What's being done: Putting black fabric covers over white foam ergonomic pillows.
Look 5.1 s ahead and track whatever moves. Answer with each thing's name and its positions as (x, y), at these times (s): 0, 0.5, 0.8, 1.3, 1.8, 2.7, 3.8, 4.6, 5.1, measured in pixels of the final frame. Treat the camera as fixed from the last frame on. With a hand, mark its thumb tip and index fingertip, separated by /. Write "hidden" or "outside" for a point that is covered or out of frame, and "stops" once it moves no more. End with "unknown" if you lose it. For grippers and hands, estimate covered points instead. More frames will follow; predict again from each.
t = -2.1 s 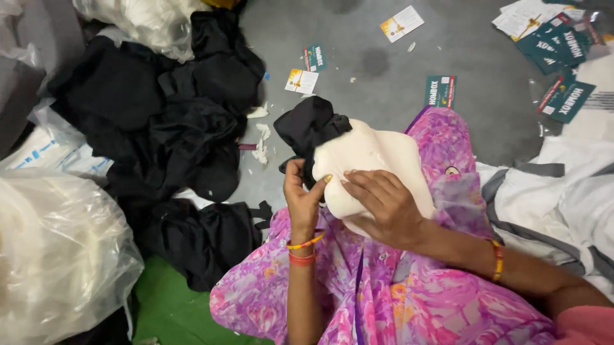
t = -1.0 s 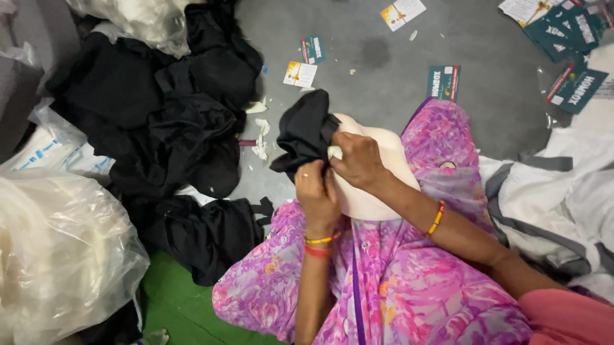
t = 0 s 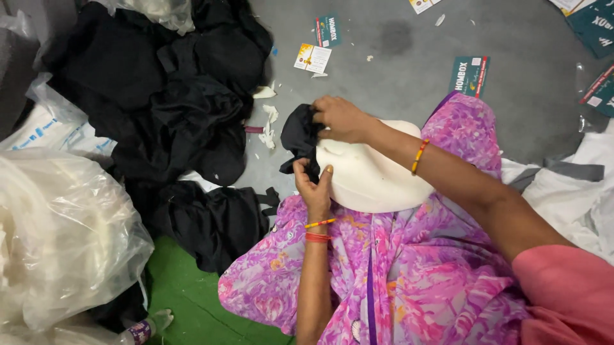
white foam ergonomic pillow: (370, 168) (378, 161) (381, 149) (398, 143) (402, 152) (393, 157) (388, 134) (401, 134) (372, 122)
black fabric pillow cover with buckle strap: (301, 136) (312, 128) (327, 99) (367, 71) (370, 82) (370, 91) (376, 65) (381, 73) (353, 62)
left hand: (331, 166)/(313, 162) (331, 172)/(316, 172) (342, 147)/(329, 151) (353, 133)/(344, 116) (364, 124)/(360, 117) (380, 154)/(360, 134) (364, 96)/(355, 88) (388, 127)/(372, 97) (340, 90)/(333, 82)
right hand: (321, 135)/(314, 121) (340, 170)/(341, 144) (351, 157)/(354, 131) (407, 126)/(400, 96) (413, 139)/(406, 104) (402, 138)/(403, 106) (402, 117)/(405, 96) (416, 118)/(415, 93) (372, 83)/(383, 75)

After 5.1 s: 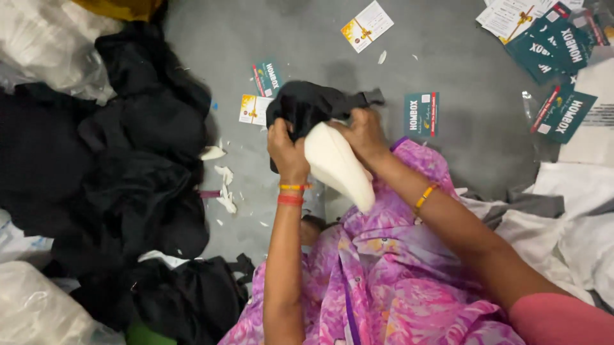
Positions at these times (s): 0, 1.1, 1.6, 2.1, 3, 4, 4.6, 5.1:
white foam ergonomic pillow: (338, 161) (329, 175) (328, 202) (330, 200) (333, 192) (324, 189) (330, 180) (332, 193)
black fabric pillow cover with buckle strap: (307, 107) (303, 112) (307, 146) (294, 170) (296, 151) (270, 198) (287, 201) (285, 193)
left hand: (300, 137)/(291, 132) (298, 148)/(283, 147) (270, 160)/(255, 153) (274, 215)/(280, 221) (283, 178)/(274, 179) (265, 215)/(261, 224) (245, 206)/(250, 206) (259, 220)/(245, 210)
right hand: (330, 122)/(340, 113) (327, 139)/(325, 126) (320, 182)/(321, 178) (321, 198)/(326, 196) (319, 204)/(314, 198) (319, 247)/(314, 243) (330, 251)/(328, 242) (326, 239)/(324, 229)

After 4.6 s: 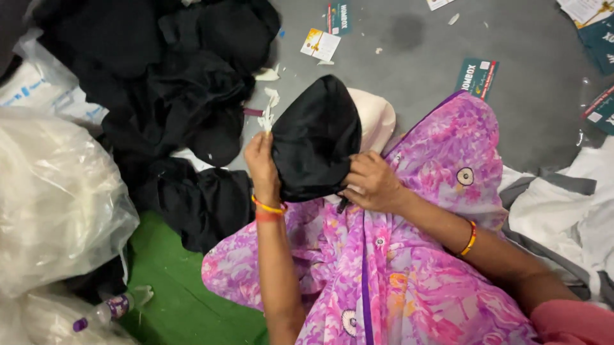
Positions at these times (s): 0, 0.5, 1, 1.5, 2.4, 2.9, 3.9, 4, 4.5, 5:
white foam ergonomic pillow: (363, 129) (365, 135) (362, 128) (365, 135) (360, 137) (339, 132) (349, 163) (350, 164) (356, 155) (358, 168)
black fabric pillow cover with buckle strap: (315, 139) (320, 123) (307, 122) (318, 123) (307, 116) (315, 97) (304, 104) (305, 105) (318, 101) (313, 108)
left hand: (270, 135)/(274, 138) (288, 141)/(278, 128) (293, 163)/(291, 161) (292, 171)/(287, 173) (302, 168)/(297, 156) (302, 126)/(292, 121) (322, 147)/(309, 136) (322, 148)/(310, 137) (315, 153)/(308, 142) (321, 156)/(317, 144)
right hand: (344, 194)/(345, 184) (344, 182)/(346, 171) (338, 175)/(338, 163) (342, 172)/(344, 162) (366, 125)/(361, 89) (338, 168)/(331, 141) (327, 115)/(327, 103) (330, 109)/(331, 101) (332, 173)/(329, 165) (331, 117)/(328, 111)

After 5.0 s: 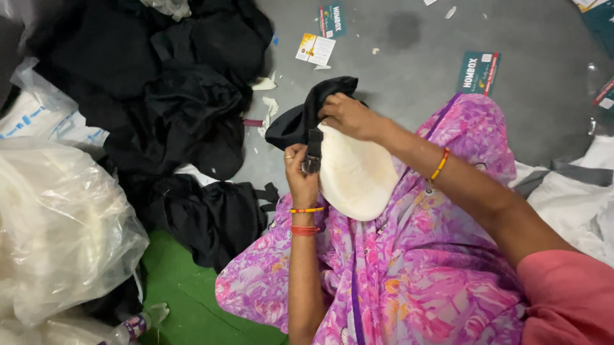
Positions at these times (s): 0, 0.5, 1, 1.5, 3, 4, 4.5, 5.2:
white foam ergonomic pillow: (355, 171) (360, 173) (364, 177) (378, 177) (377, 150) (367, 154) (365, 149) (360, 149)
black fabric pillow cover with buckle strap: (307, 115) (313, 115) (354, 111) (368, 109) (372, 86) (370, 88) (351, 91) (353, 86)
left hand: (318, 160)/(313, 149) (328, 163)/(320, 152) (333, 167)/(325, 144) (365, 162)/(345, 127) (352, 118)/(345, 117) (351, 124)/(334, 121) (330, 124)/(326, 119) (341, 103)/(333, 102)
right hand: (325, 122)/(322, 116) (337, 128)/(336, 119) (382, 165)/(377, 123) (394, 145)/(398, 124) (391, 107)/(399, 102) (377, 122)/(383, 116) (342, 146)/(339, 132) (374, 131)/(388, 117)

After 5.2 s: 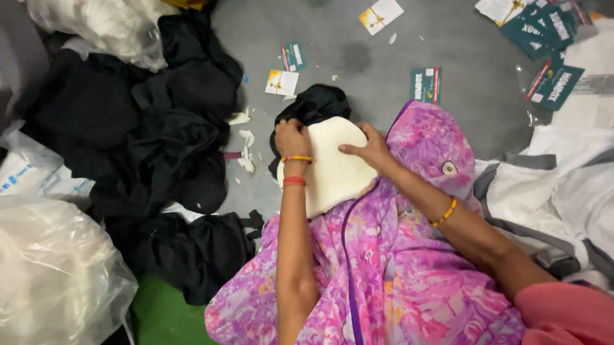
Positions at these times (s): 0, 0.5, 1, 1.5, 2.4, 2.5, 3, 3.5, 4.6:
white foam ergonomic pillow: (331, 165) (332, 132) (368, 135) (363, 135) (357, 152) (357, 154) (358, 169) (358, 156) (357, 158)
black fabric pillow cover with buckle strap: (315, 107) (313, 93) (347, 81) (345, 77) (328, 100) (326, 103) (326, 120) (327, 103) (327, 105)
left hand: (306, 125)/(299, 124) (307, 125)/(309, 124) (343, 122)/(334, 111) (349, 115)/(335, 103) (336, 139)/(324, 113) (336, 142)/(324, 115) (341, 161)/(317, 135) (334, 135)/(324, 124) (326, 143)/(321, 139)
right hand: (340, 146)/(351, 131) (321, 153)/(316, 126) (385, 103)/(380, 104) (380, 110)/(378, 102) (369, 111)/(370, 100) (368, 113)/(371, 101) (361, 158)/(364, 119) (357, 131)/(373, 112) (353, 127)/(371, 121)

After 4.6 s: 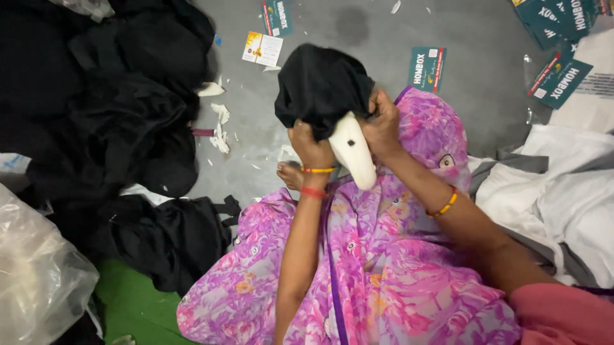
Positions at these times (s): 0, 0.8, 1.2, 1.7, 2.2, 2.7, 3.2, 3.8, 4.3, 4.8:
white foam ergonomic pillow: (350, 148) (348, 158) (340, 130) (342, 142) (343, 141) (335, 142) (320, 120) (318, 124) (299, 139) (304, 148)
black fabric pillow cover with buckle strap: (322, 88) (316, 98) (311, 62) (315, 80) (311, 81) (294, 94) (262, 93) (269, 90) (267, 100) (269, 104)
left hand: (318, 129)/(314, 124) (334, 142)/(316, 126) (319, 109)/(302, 99) (328, 145)/(309, 117) (323, 137)/(307, 126) (316, 134)/(299, 126) (269, 161)/(259, 153) (286, 117)/(281, 114) (285, 130)/(264, 131) (288, 142)/(268, 136)
right hand: (349, 115)/(368, 110) (347, 137)/(360, 116) (341, 99)/(360, 98) (354, 128)/(363, 99) (338, 134)/(357, 104) (323, 116)/(329, 100) (277, 153)/(271, 142) (322, 123)/(334, 96) (319, 134)/(314, 129) (309, 106)/(308, 99)

